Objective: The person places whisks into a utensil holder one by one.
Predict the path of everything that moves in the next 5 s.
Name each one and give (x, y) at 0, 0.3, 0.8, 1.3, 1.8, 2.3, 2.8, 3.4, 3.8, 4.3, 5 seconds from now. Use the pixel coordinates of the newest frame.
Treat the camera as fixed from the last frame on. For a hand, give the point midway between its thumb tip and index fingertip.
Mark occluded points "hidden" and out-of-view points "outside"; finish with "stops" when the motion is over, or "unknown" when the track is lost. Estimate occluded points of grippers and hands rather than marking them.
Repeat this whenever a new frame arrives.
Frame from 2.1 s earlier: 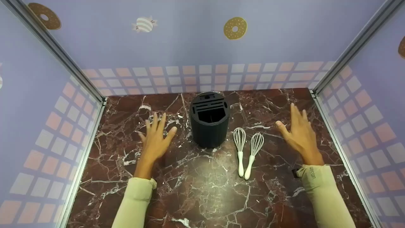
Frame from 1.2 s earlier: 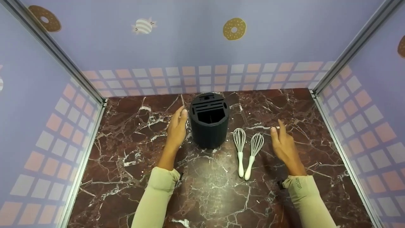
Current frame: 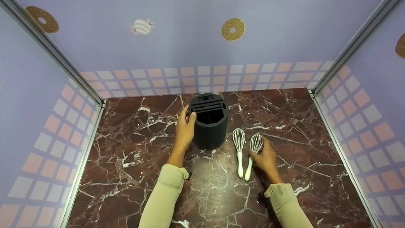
small white whisk: (252, 154) (255, 153) (256, 138) (249, 118) (238, 97) (221, 91) (211, 102) (206, 106) (203, 109) (203, 112) (207, 115)
right hand: (255, 141) (257, 140) (258, 125) (252, 104) (243, 82) (225, 76) (211, 88) (201, 100) (199, 106) (198, 111) (201, 112)

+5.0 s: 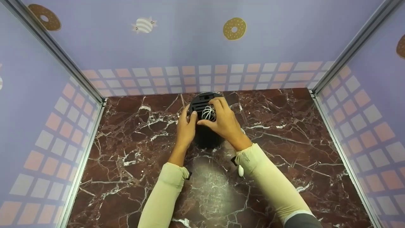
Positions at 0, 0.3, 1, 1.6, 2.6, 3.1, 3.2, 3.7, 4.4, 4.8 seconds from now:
small white whisk: (240, 170) (240, 170) (240, 170) (240, 170) (240, 170) (240, 170) (240, 170) (239, 150) (239, 149) (234, 140)
right hand: (202, 111) (207, 109) (250, 95) (255, 108) (243, 131) (239, 139) (239, 139) (238, 141) (240, 139) (238, 131)

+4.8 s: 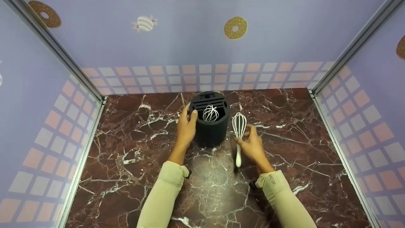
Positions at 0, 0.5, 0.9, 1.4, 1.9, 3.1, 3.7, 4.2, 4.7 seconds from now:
small white whisk: (239, 138) (241, 120) (239, 105) (234, 95) (232, 88) (224, 101) (221, 105) (220, 108) (218, 111)
right hand: (238, 130) (240, 111) (238, 96) (237, 83) (236, 73) (222, 93) (219, 100) (217, 105) (216, 108)

